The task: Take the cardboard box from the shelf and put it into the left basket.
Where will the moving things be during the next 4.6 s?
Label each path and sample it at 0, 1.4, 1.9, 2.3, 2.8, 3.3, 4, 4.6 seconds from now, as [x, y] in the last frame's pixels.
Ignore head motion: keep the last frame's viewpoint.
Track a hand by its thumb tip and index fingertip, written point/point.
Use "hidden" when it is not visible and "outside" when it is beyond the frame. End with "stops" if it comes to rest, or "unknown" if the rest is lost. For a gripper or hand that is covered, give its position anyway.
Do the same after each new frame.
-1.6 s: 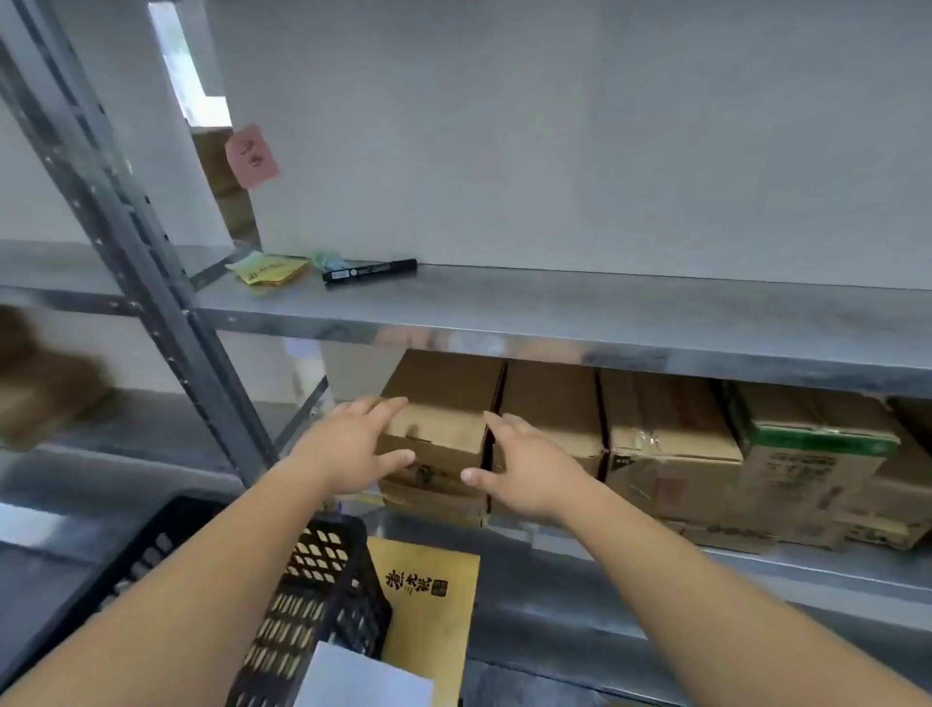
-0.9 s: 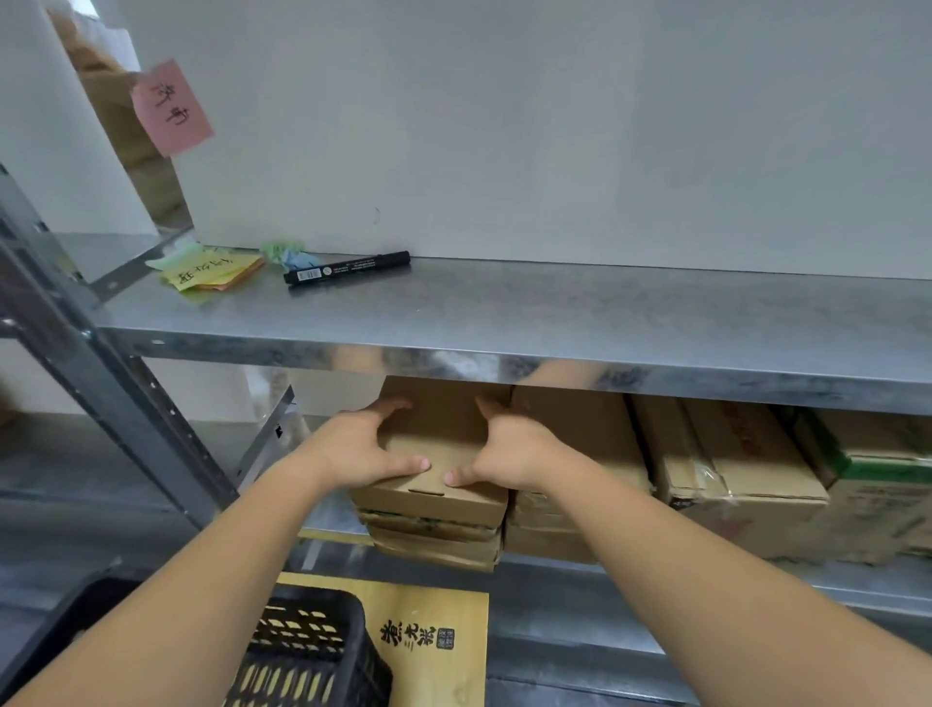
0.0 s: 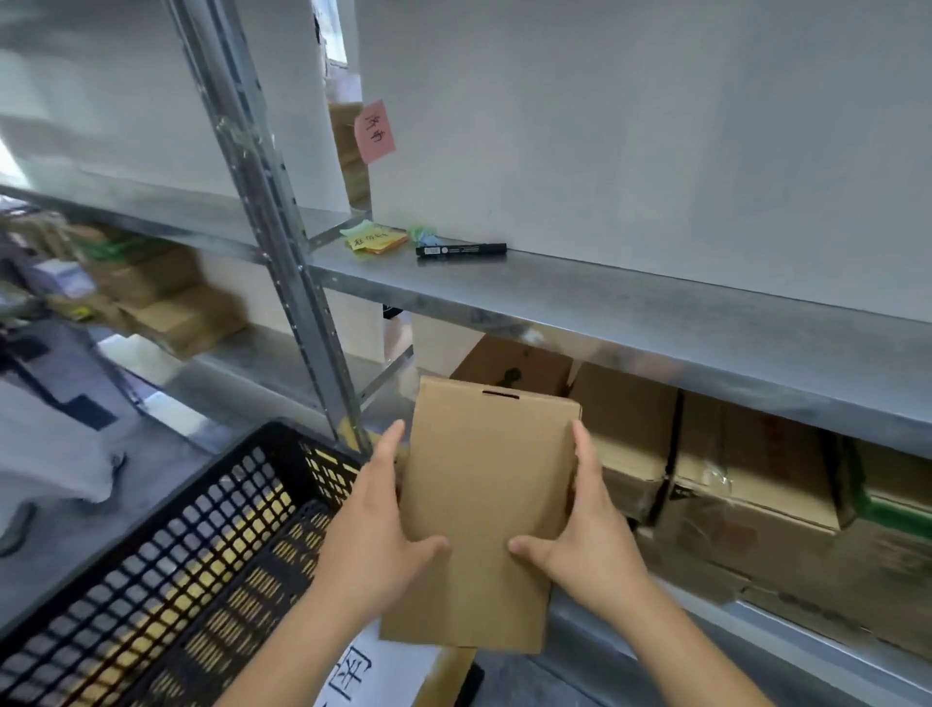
flat cardboard box with blue note: [481, 513] [407, 662] outside hidden hidden outside outside outside
left hand: [452, 545]/[396, 419] outside/[314, 673] outside unknown
right hand: [500, 547]/[581, 419] outside/[454, 543] outside unknown

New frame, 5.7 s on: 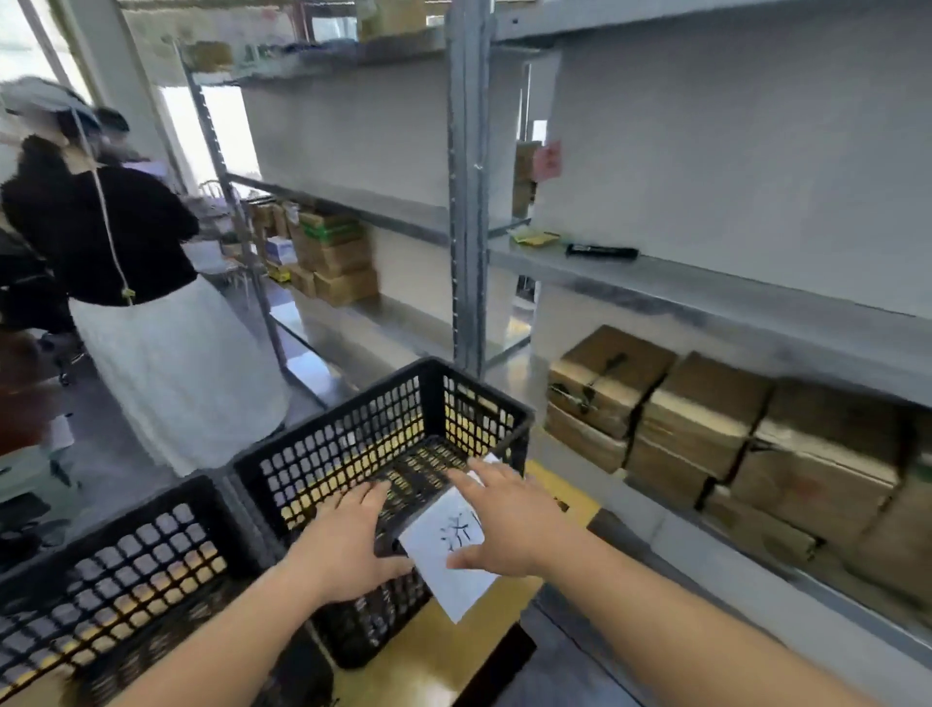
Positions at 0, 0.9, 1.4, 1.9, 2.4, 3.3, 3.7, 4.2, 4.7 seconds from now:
cardboard box with green leaf tape: [609, 376] [609, 376] [609, 376] [607, 375] [580, 361] [600, 383] [578, 345] [474, 404] [259, 555]
left hand: [416, 557]/[385, 471] [588, 414]/[584, 372] [596, 373]/[591, 348] [585, 384]/[597, 353] [568, 379]/[567, 339] [578, 393]/[541, 326] [554, 355]/[506, 302] [405, 397]/[388, 442] [186, 673]/[157, 579]
right hand: [445, 556]/[450, 461] [594, 409]/[616, 376] [592, 371]/[623, 358] [593, 389]/[630, 375] [582, 389]/[614, 340] [612, 387]/[646, 320] [652, 289]/[606, 326] [506, 363]/[479, 365] [319, 522]/[305, 461]

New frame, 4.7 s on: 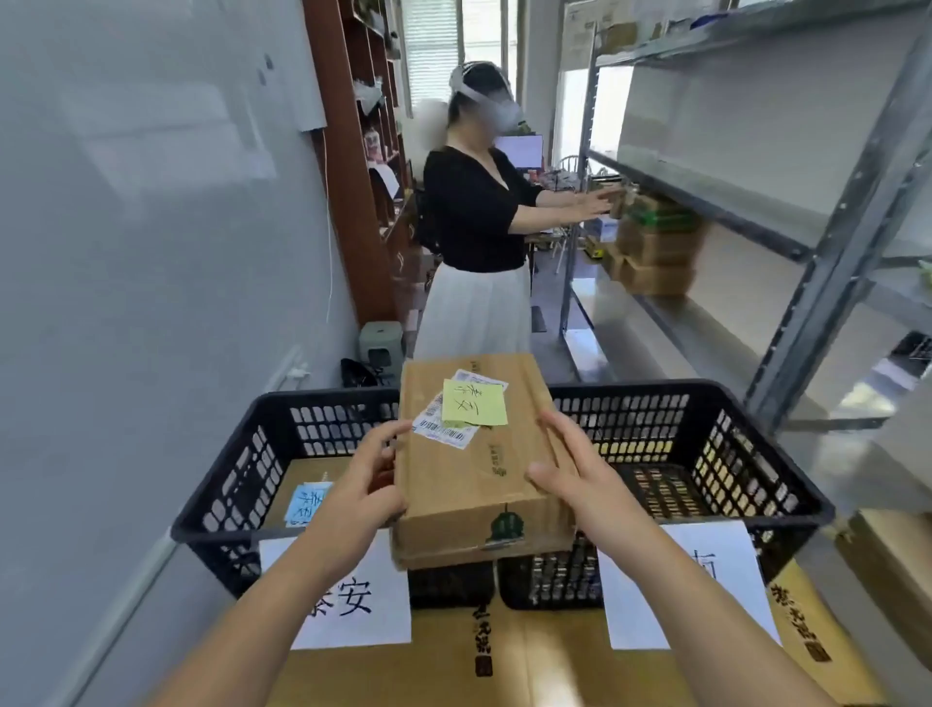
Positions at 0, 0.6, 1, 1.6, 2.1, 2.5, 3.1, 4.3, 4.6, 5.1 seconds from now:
cardboard box with green leaf tape: [478, 456] [309, 466] [300, 441] [315, 471] [310, 493] [315, 502] [309, 502] hidden hidden hidden
left hand: [409, 500]/[418, 431] [244, 523]/[240, 443] [252, 487]/[242, 420] [285, 487]/[282, 442] [269, 507]/[279, 469] [264, 515]/[278, 479] [269, 505]/[293, 462] [655, 589]/[678, 510] [773, 620]/[797, 550] [877, 563]/[922, 528]
right hand: [527, 461]/[538, 408] [299, 525]/[344, 422] [287, 486]/[321, 399] [312, 489]/[324, 426] [287, 504]/[313, 454] [289, 516]/[315, 465] [303, 493]/[328, 440] [684, 615]/[747, 545] [807, 638]/[878, 584] [892, 566]/outside

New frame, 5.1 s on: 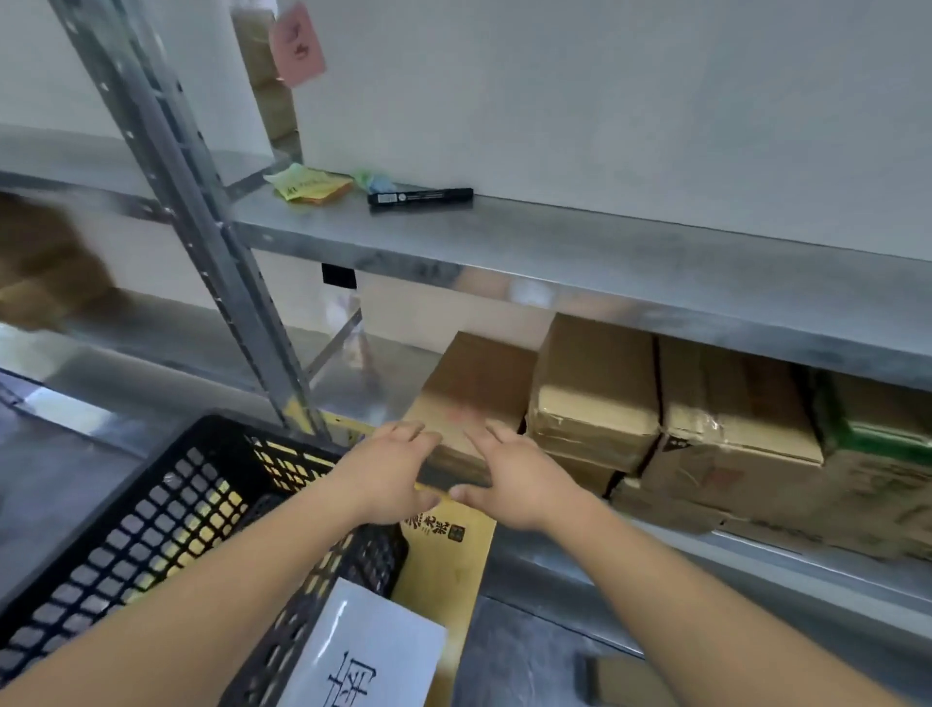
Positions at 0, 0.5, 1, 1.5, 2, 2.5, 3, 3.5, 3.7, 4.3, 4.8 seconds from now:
cardboard box with red writing: [469, 401] [469, 401] [459, 415] [448, 398] [434, 383] [433, 457] [379, 549] outside outside hidden hidden
left hand: [441, 493]/[439, 427] [450, 426]/[451, 382] [440, 442]/[439, 392] [442, 392]/[430, 347] [423, 378]/[409, 326] [436, 468]/[393, 413] [382, 613]/[235, 481] unknown
right hand: [450, 491]/[463, 414] [444, 440]/[463, 401] [450, 450]/[490, 379] [438, 412]/[482, 354] [443, 382]/[475, 305] [464, 461]/[455, 365] [414, 517]/[425, 349] [284, 447]/[246, 508] outside unknown

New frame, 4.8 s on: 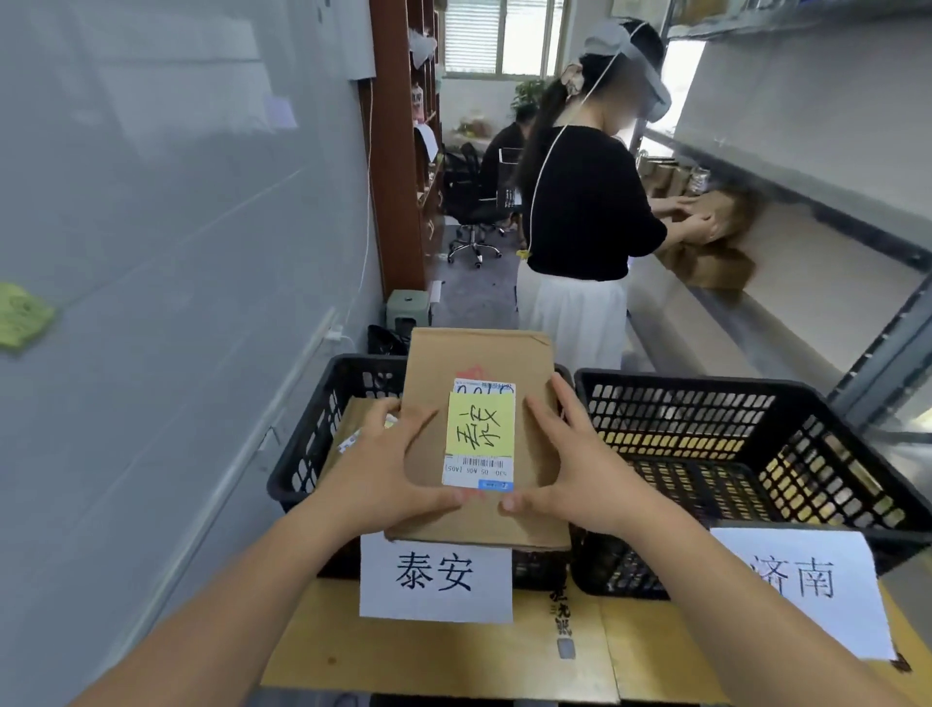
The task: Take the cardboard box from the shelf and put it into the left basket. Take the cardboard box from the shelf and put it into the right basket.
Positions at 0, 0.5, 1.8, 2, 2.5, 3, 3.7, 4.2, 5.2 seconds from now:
cardboard box with red writing: [481, 437] [468, 424] [479, 459] stops
left hand: [470, 500]/[437, 399] [463, 456]/[427, 386] [468, 495]/[467, 447] [462, 500]/[459, 457] [459, 487]/[456, 438] [479, 454]/[484, 401] [744, 561]/[761, 488] outside outside
right hand: [497, 510]/[531, 386] [491, 465]/[492, 381] [493, 505]/[497, 432] [491, 506]/[496, 432] [494, 499]/[497, 437] [505, 450]/[530, 388] [771, 588]/[853, 541] outside outside

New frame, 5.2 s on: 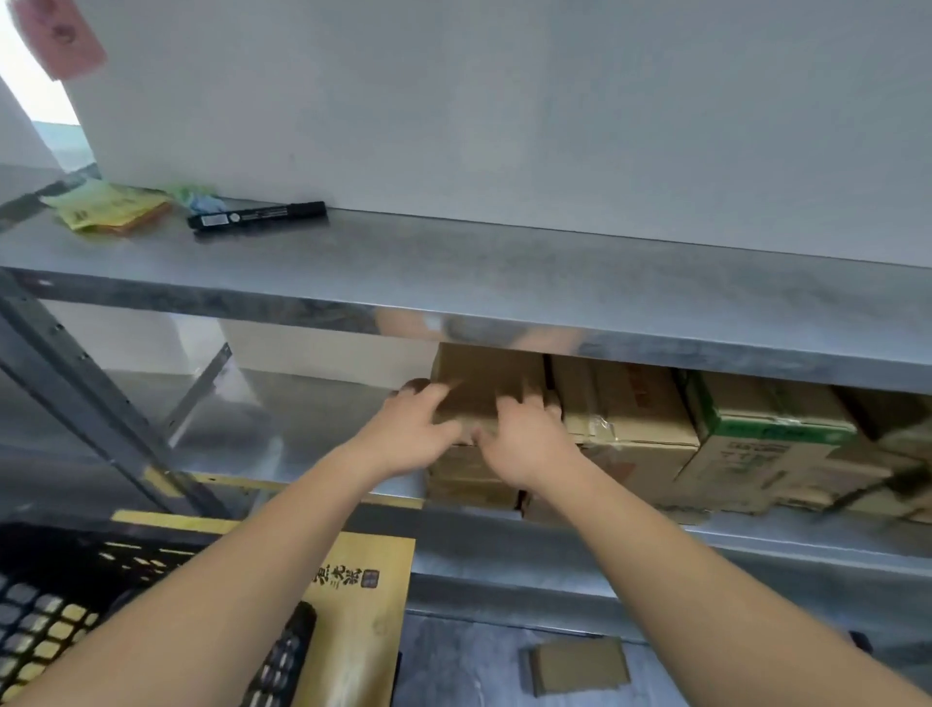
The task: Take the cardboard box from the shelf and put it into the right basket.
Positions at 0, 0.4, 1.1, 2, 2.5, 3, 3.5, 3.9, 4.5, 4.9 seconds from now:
small creased cardboard box with yellow note: [488, 408] [471, 417] [434, 451] [441, 594] outside outside hidden hidden outside outside
left hand: [460, 423]/[456, 379] [453, 419]/[437, 380] [422, 459]/[405, 416] [385, 612]/[350, 630] outside outside unknown
right hand: [473, 424]/[501, 407] [451, 425]/[498, 375] [431, 472]/[453, 388] [479, 514]/[482, 516] [415, 673]/[364, 623] outside unknown

